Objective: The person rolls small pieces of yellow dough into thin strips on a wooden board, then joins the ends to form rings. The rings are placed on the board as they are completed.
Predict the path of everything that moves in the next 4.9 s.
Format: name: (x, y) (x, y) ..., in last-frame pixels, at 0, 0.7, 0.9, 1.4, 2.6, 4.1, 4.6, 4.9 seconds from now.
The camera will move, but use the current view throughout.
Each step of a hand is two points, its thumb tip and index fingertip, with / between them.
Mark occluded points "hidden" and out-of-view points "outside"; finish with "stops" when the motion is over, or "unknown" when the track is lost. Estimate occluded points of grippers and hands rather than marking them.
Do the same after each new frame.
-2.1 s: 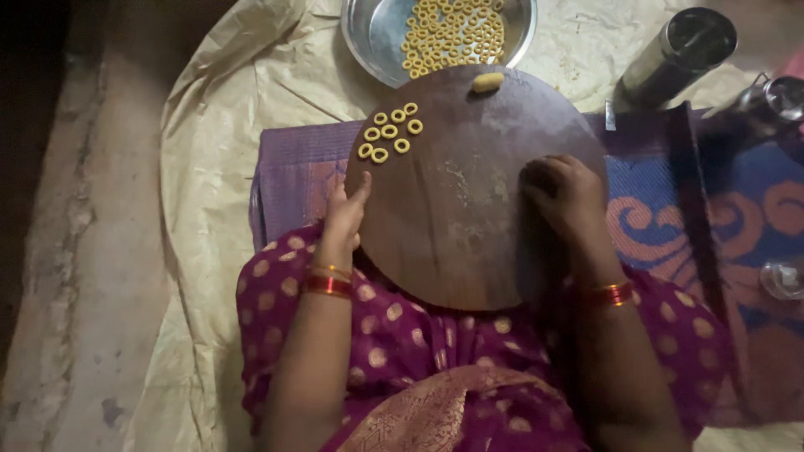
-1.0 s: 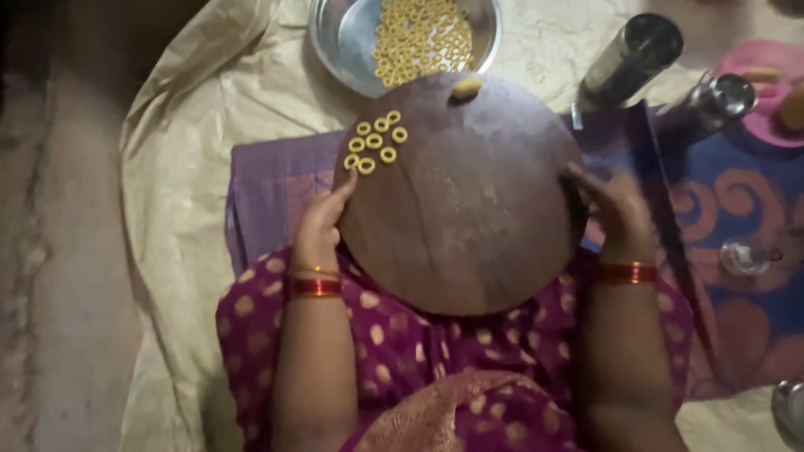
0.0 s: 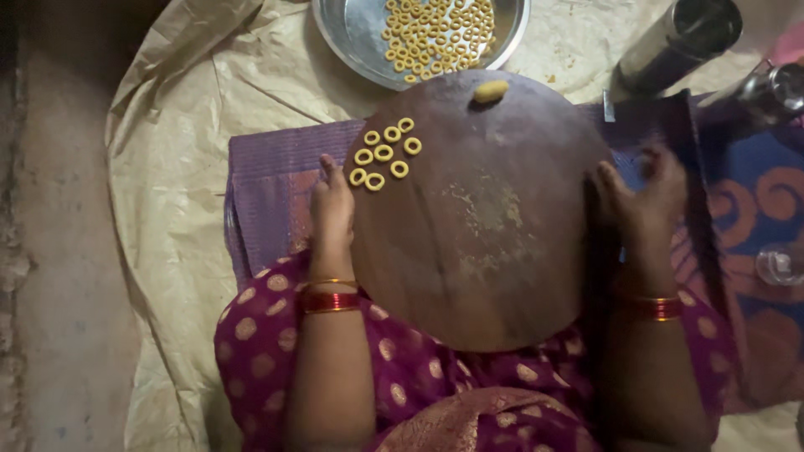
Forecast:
yellow dough lump: (490, 90) (489, 126) (492, 173) (500, 197) (504, 199) (480, 98) stops
left hand: (324, 155)/(336, 172) (360, 144)/(353, 174) (382, 143)/(362, 149) (498, 200)/(499, 186) (483, 199)/(485, 177) (487, 225)/(481, 184) (480, 204)/(475, 179) (454, 181)/(449, 160)
right hand: (606, 166)/(629, 155) (483, 129)/(493, 115) (495, 181)/(500, 156) (512, 206)/(513, 187) (521, 185)/(519, 201) (483, 107)/(480, 80) (502, 109)/(492, 73) (461, 194)/(478, 139)

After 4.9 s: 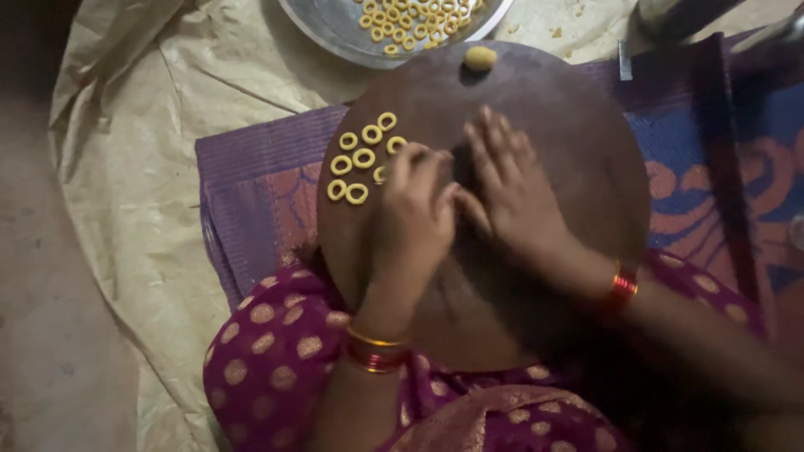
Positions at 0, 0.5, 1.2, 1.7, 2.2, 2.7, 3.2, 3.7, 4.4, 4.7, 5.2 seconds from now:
small yellow dough piece: hidden hidden hidden hidden hidden hidden hidden hidden (504, 229) (512, 246) (520, 235)
left hand: (452, 185)/(445, 161) (396, 101)/(372, 102) (372, 102)/(382, 125) (371, 105)/(366, 137) (371, 101)/(370, 129) (372, 99)/(371, 125) (370, 100)/(372, 126) (368, 102)/(371, 123) (367, 105)/(369, 130) (369, 107)/(372, 130) (366, 106)/(374, 123)
right hand: (460, 192)/(477, 129) (458, 201)/(482, 129) (426, 194)/(441, 110) (495, 303)/(501, 228) (429, 207)/(443, 125) (424, 181)/(439, 101) (464, 308)/(470, 218) (445, 256)/(463, 167) (457, 267)/(458, 177) (518, 283)/(525, 200) (451, 196)/(452, 123)

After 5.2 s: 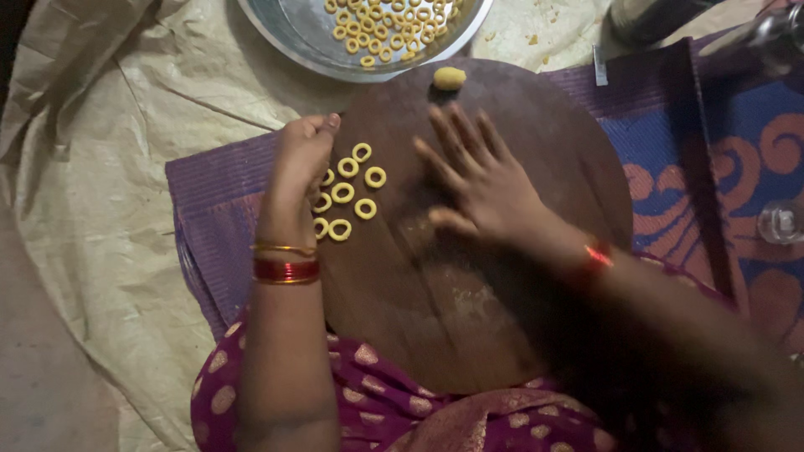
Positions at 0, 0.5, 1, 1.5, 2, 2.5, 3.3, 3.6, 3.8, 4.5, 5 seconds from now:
small yellow dough piece: (496, 249) (503, 237) (508, 254) (492, 210) (487, 247) (496, 256) (491, 253) (469, 216) (464, 201) (507, 242) (497, 236)
right hand: (426, 210)/(423, 134) (435, 299)/(421, 224) (450, 334)/(449, 239) (399, 229)/(413, 137) (455, 276)/(444, 208) (475, 306)/(463, 232) (511, 285)/(498, 211) (443, 199)/(442, 131) (426, 173)/(421, 106) (438, 313)/(421, 240) (424, 299)/(422, 212)

